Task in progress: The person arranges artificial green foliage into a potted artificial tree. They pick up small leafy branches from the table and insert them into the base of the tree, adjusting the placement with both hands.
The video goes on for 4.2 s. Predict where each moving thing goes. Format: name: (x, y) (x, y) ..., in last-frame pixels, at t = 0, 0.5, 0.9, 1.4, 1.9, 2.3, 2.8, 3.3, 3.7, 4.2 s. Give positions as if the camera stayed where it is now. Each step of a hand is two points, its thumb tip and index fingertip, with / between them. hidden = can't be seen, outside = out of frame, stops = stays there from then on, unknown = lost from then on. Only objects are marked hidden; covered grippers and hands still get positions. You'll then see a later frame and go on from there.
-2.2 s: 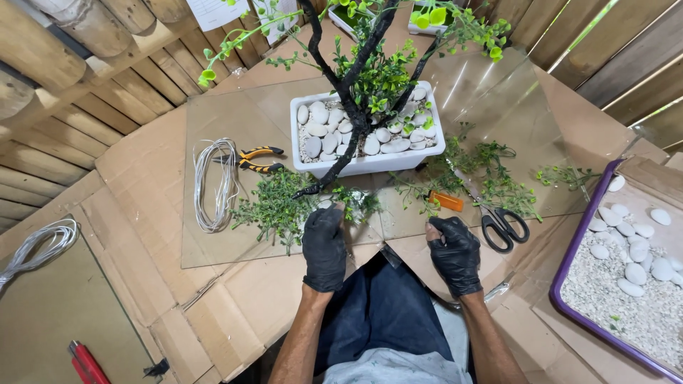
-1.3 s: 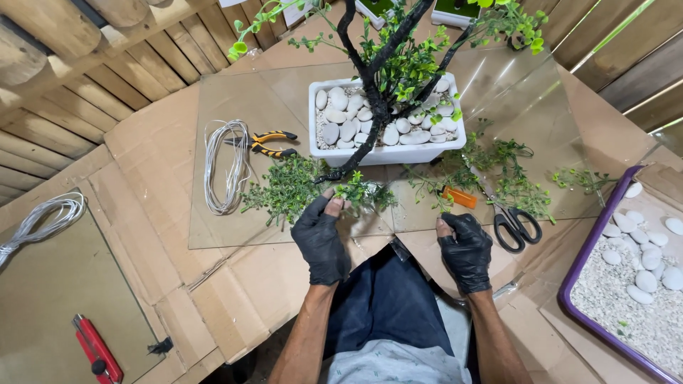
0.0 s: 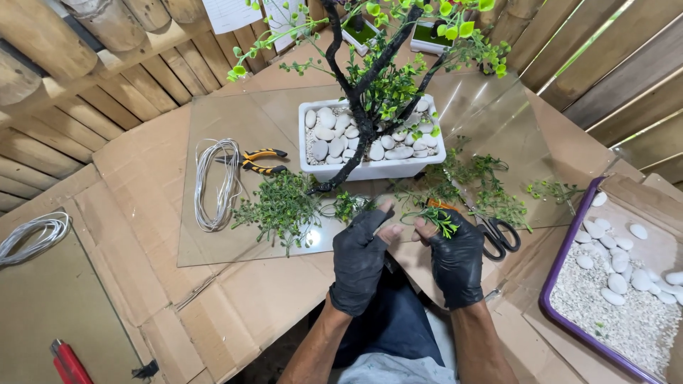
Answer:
small green leafy sprig: (437, 220) (438, 220) (418, 205) (421, 148) (409, 130) (430, 132) (426, 130) (413, 139) (395, 147) (391, 147)
left hand: (405, 227)/(389, 199) (405, 218)/(399, 206) (392, 199)/(387, 193) (378, 155)/(395, 177) (383, 151)/(399, 176) (383, 154)/(393, 168) (392, 142)/(387, 130) (396, 145)/(388, 133) (396, 150)/(386, 140) (393, 163)/(383, 150)
right hand: (415, 216)/(419, 220) (420, 217)/(423, 218) (415, 210)/(428, 198) (407, 154)/(422, 148) (403, 128)/(417, 122) (414, 131)/(429, 130) (408, 129)/(423, 130) (413, 142)/(423, 142) (398, 157)/(402, 141) (401, 153)/(399, 138)

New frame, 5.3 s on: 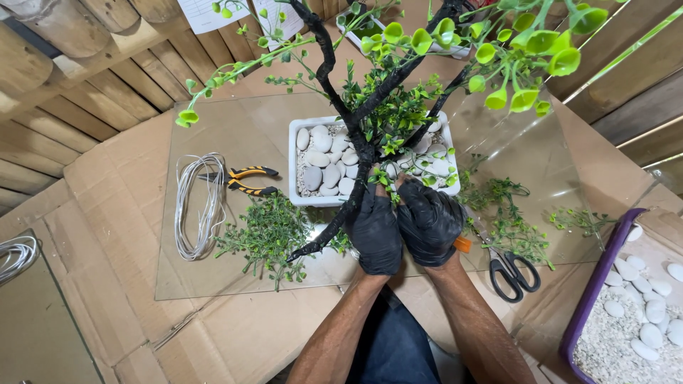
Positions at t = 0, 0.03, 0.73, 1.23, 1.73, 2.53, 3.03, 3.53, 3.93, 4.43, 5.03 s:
small green leafy sprig: (386, 182) (386, 182) (389, 176) (383, 168) (384, 167) (390, 170) (382, 186) (388, 184) (391, 160) (396, 156) (395, 171)
left hand: (390, 197)/(379, 177) (388, 197)/(379, 178) (386, 197)/(382, 186) (397, 178)/(389, 183) (392, 177)/(385, 182) (403, 177)/(394, 179) (383, 191)/(387, 225) (390, 190)/(391, 211) (395, 181)/(385, 173) (400, 192)/(388, 174) (392, 183)/(383, 160)
right hand: (401, 189)/(398, 178) (401, 189)/(398, 178) (399, 185)/(410, 168) (389, 164)/(384, 143) (389, 166)/(385, 146) (406, 172)/(401, 151) (430, 189)/(437, 175) (389, 201)/(400, 180) (399, 170)/(415, 169) (400, 169)/(413, 170) (399, 168)/(401, 150)

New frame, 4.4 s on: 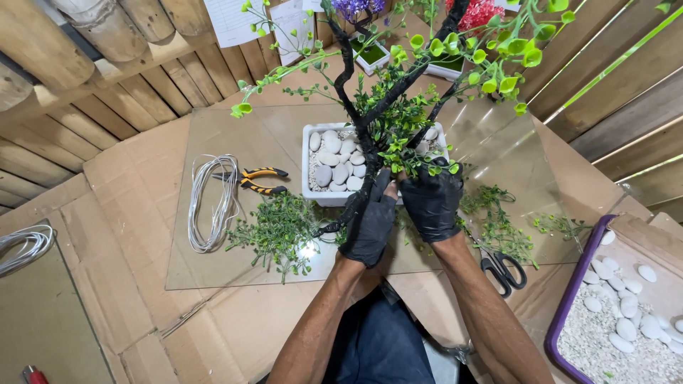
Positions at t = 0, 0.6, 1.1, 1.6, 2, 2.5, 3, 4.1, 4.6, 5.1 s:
small green leafy sprig: (399, 159) (399, 170) (402, 172) (395, 178) (392, 185) stops
left hand: (404, 189)/(393, 173) (397, 180)/(389, 160) (398, 181)/(392, 159) (392, 201)/(387, 185) (384, 201)/(381, 199) (384, 219)/(378, 193) (365, 269)/(361, 247) (346, 290)/(347, 275) (345, 293)/(349, 278) (346, 296)/(349, 281)
right hand: (402, 172)/(414, 172) (403, 167)/(405, 151) (400, 164)/(412, 159) (414, 180)/(429, 171) (443, 233)/(451, 202) (454, 269)/(460, 243) (445, 278)/(444, 269) (431, 276)/(432, 269) stops

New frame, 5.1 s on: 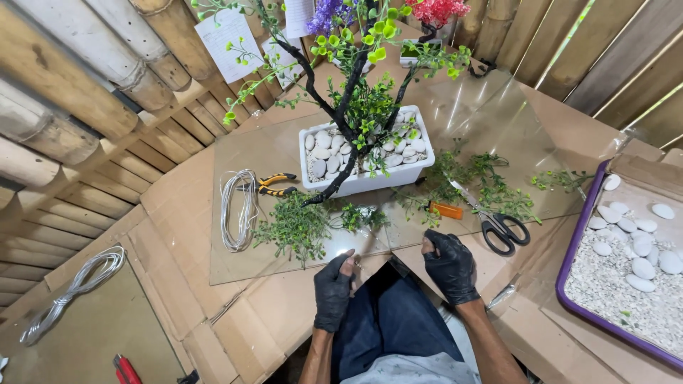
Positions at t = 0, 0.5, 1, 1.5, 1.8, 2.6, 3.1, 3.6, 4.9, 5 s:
small green leafy sprig: (487, 162) (487, 162) (487, 162) (487, 162) (487, 162) (497, 148) (469, 160) (475, 172) (405, 237) (396, 237)
left hand: (351, 261)/(354, 251) (350, 261)/(353, 251) (349, 259)/(352, 250) (350, 261)/(353, 251) (349, 259)/(354, 250) (352, 261)/(356, 251) (351, 261)/(356, 252) (351, 261)/(356, 251) (400, 254)/(390, 234) (398, 254)/(393, 241)
right hand: (429, 241)/(426, 234) (427, 240)/(427, 232) (426, 238)/(426, 230) (436, 228)/(440, 220) (482, 195)/(486, 186) (514, 141)/(517, 134) (487, 153)/(483, 149) (490, 165)/(487, 154) (410, 239)/(407, 243) (404, 243)/(404, 247)

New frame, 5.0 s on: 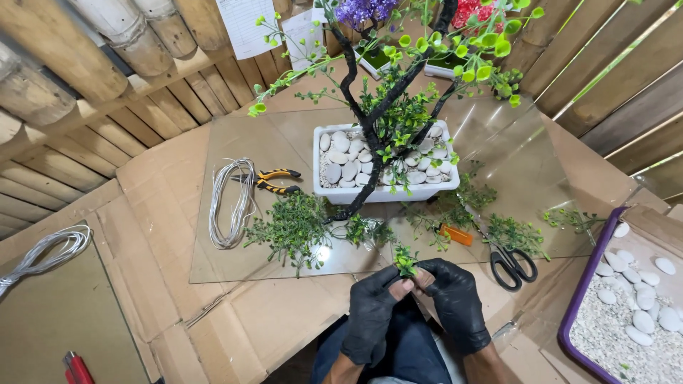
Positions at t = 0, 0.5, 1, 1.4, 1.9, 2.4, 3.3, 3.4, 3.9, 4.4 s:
small green leafy sprig: (404, 261) (387, 258) (388, 256) (313, 226) (304, 143) (332, 119) stops
left hand: (409, 283)/(401, 266) (398, 278)/(402, 284) (399, 272)/(401, 269) (330, 235)/(337, 234) (322, 154)/(333, 169) (347, 130)/(353, 137) (352, 133)/(358, 141) stops
right hand: (416, 272)/(414, 276) (403, 274)/(399, 281) (404, 270)/(401, 273) (420, 258)/(423, 251) stops

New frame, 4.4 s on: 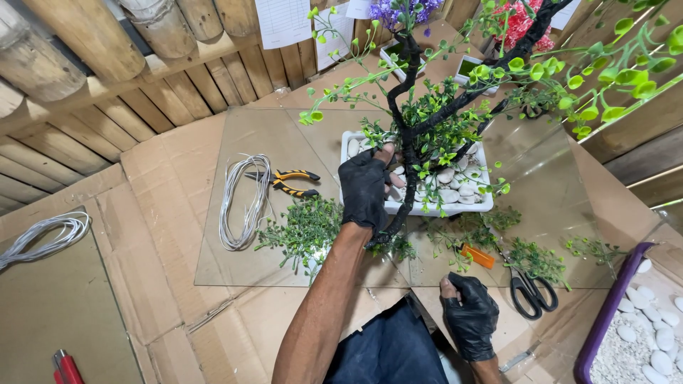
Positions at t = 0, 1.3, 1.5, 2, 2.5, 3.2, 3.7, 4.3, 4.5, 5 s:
small green leafy sprig: (375, 133) (369, 138) (368, 138) (368, 141) (374, 152) (372, 152) (371, 160) stops
left hand: (389, 147)/(395, 154) (392, 149)/(399, 157) (391, 150)/(398, 157) (390, 151)/(396, 151) (399, 159)/(397, 155) (399, 157)/(399, 159) (347, 177)/(338, 162) (347, 173)/(345, 157) (361, 177)/(355, 155) (352, 194)/(346, 174)

